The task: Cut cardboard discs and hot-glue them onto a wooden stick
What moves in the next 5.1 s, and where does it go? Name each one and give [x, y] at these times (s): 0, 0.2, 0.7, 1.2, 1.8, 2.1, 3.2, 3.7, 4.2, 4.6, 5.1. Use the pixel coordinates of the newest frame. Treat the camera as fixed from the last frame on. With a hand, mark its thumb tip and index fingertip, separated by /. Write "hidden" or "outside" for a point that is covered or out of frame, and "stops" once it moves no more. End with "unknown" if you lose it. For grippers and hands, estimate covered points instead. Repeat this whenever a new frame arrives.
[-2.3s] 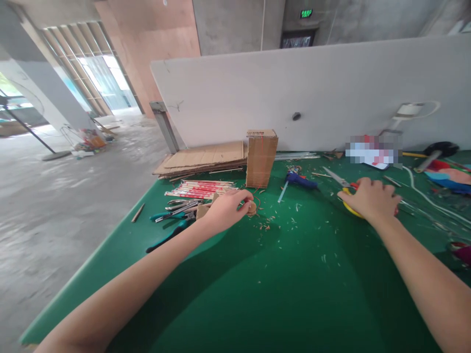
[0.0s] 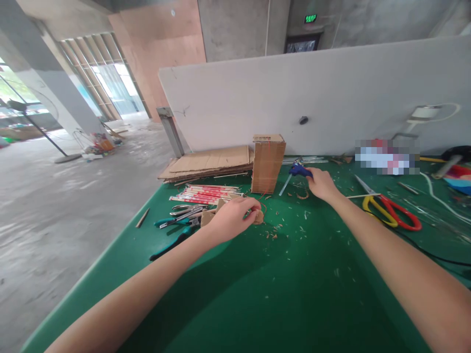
blue hot glue gun: [300, 171] [295, 173] [288, 177] [294, 178] stops
wooden stick with cardboard discs: [258, 217] [259, 217] [258, 218] [264, 227] [273, 243] [279, 253] [256, 205] [252, 204] [268, 199] [269, 207] [270, 212]
slim metal craft knife: hidden hidden hidden hidden hidden hidden hidden [312, 196] [313, 197] [313, 209] [302, 233]
short bare wooden stick: hidden hidden hidden [248, 211] [252, 208] [266, 198] [276, 202] stops
left hand: [255, 212]/[259, 213] [255, 211]/[259, 213] [255, 213]/[260, 214] [285, 245]/[288, 252] [308, 295]/[308, 301] [276, 243]/[282, 248] [248, 200]/[247, 199] [252, 198]/[252, 195] [268, 189]/[266, 188] [270, 196]/[267, 194] [271, 202]/[271, 201]
right hand: [307, 177]/[303, 170] [302, 178]/[299, 170] [296, 182]/[295, 175] [295, 211]/[288, 208] [267, 221]/[261, 216] [279, 204]/[274, 204] [169, 215]/[163, 214] [325, 203]/[323, 203] [323, 209]/[312, 203] [319, 216]/[311, 211] [300, 235]/[314, 235]

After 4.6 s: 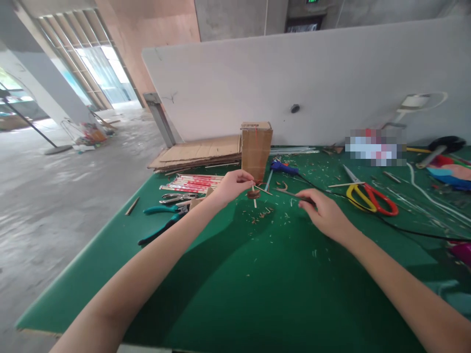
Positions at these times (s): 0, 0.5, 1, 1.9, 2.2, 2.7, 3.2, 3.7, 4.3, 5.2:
slim metal craft knife: [296, 196] [285, 219] [278, 211] [275, 209] [275, 210] [273, 216] [276, 213] [273, 217] [275, 213] [274, 211]
right hand: [300, 202]/[294, 198] [282, 221]/[295, 221] [282, 214]/[291, 219] [279, 212]/[289, 216] [278, 214]/[288, 218] [278, 219]/[289, 222] [279, 218]/[291, 221] [278, 222]/[291, 225] [280, 220]/[293, 224] [279, 218]/[292, 224]

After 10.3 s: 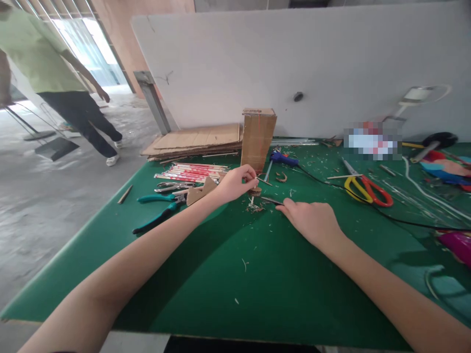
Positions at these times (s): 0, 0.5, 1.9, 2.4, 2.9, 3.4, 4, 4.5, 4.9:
slim metal craft knife: [274, 201] [275, 201] [272, 209] [272, 201] [273, 201] [270, 207] [270, 207] [269, 209] [274, 202]

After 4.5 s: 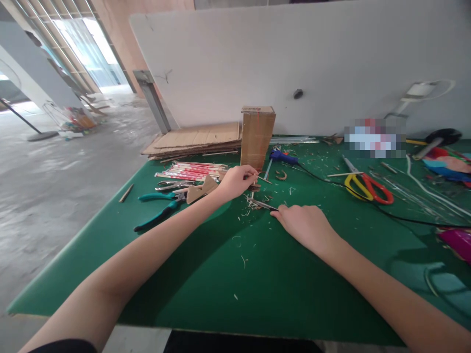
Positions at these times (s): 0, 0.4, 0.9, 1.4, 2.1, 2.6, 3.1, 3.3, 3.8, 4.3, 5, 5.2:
slim metal craft knife: [268, 207] [274, 199] [271, 206] [274, 200] [271, 206] [275, 200] [273, 200] [273, 201] [272, 208] [275, 202] [274, 210] [277, 212]

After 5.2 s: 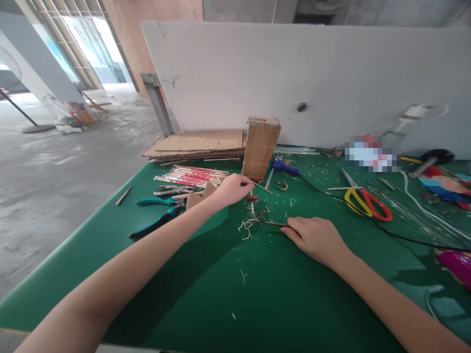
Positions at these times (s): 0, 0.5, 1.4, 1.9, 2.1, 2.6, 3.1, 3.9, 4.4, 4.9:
slim metal craft knife: [278, 225] [261, 219] [264, 208] [265, 209] [265, 209] [263, 214] [264, 209] [261, 216] stops
left hand: [251, 185]/[253, 190] [249, 182]/[251, 189] [261, 189]/[260, 194] [259, 189]/[259, 194] [257, 189]/[259, 193] [261, 191]/[263, 196] [258, 189]/[261, 194] stops
right hand: [283, 227]/[293, 232] [272, 218]/[274, 216] [269, 210]/[284, 217] [270, 211]/[283, 217] [270, 210]/[283, 217] [269, 216]/[283, 226] [270, 213]/[284, 222] [266, 217]/[282, 227] stops

